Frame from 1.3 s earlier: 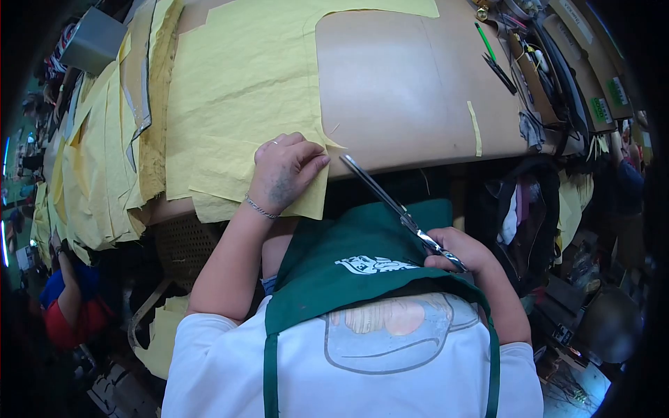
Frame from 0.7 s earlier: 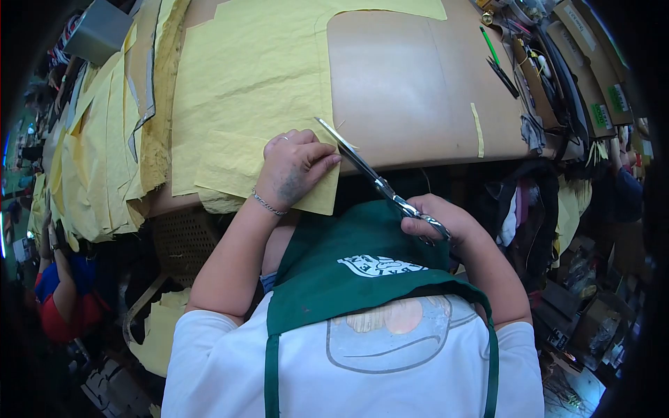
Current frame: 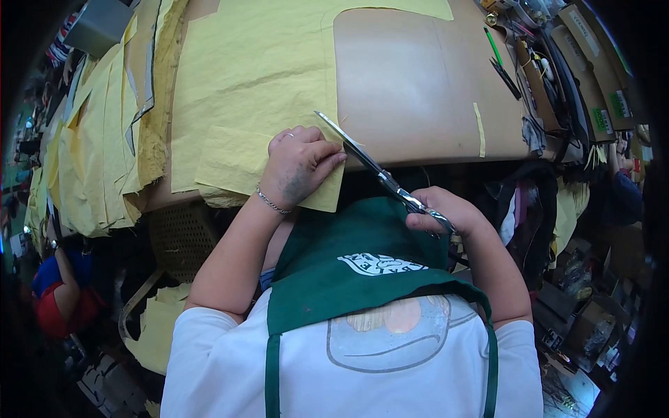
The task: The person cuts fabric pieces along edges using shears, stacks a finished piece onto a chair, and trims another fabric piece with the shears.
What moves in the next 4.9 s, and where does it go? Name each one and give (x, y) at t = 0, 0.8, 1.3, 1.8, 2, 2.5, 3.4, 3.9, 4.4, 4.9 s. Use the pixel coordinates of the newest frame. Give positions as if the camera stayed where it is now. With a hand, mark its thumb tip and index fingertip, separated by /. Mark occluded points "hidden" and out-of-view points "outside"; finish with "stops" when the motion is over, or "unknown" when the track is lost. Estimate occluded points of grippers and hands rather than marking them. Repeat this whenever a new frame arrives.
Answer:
large metal shears: (387, 181) (391, 184) (417, 191) (433, 199) (433, 201) (425, 175) (427, 179) (418, 157) stops
yellow fabric piece with curved cutout: (268, 87) (274, 88) (307, 85) (328, 84) (327, 81) (319, 79) stops
left hand: (340, 158)/(333, 153) (344, 155)/(335, 151) (378, 147)/(374, 144) (398, 144)/(395, 146) (398, 143)/(393, 145) (399, 140)/(390, 145) (397, 141)/(388, 147) stops
right hand: (401, 225)/(416, 222) (399, 223)/(417, 228) (419, 234)/(434, 238) (428, 241)/(443, 246) (429, 241)/(442, 248) (436, 216)/(432, 227) (426, 216)/(437, 230) (428, 194)/(426, 209) (424, 187)/(425, 206) (414, 192)/(427, 212)

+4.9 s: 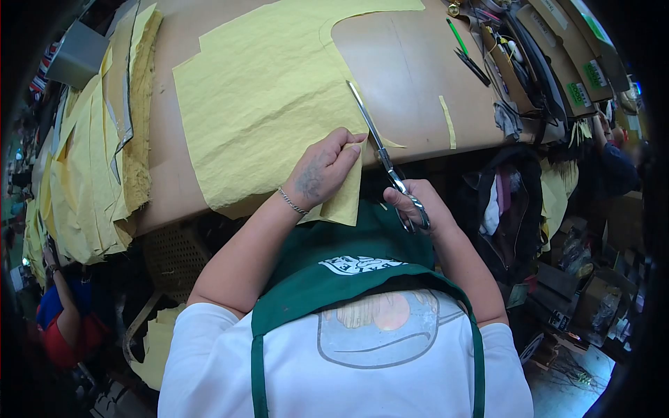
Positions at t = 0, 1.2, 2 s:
large metal shears: (384, 158) (384, 161) (371, 187)
yellow fabric piece with curved cutout: (275, 97) (283, 109) (251, 114)
left hand: (354, 147)/(351, 154) (357, 173)/(358, 176) (308, 193)/(291, 146)
right hand: (381, 193)/(401, 211) (380, 194)/(398, 213) (374, 229)/(399, 233)

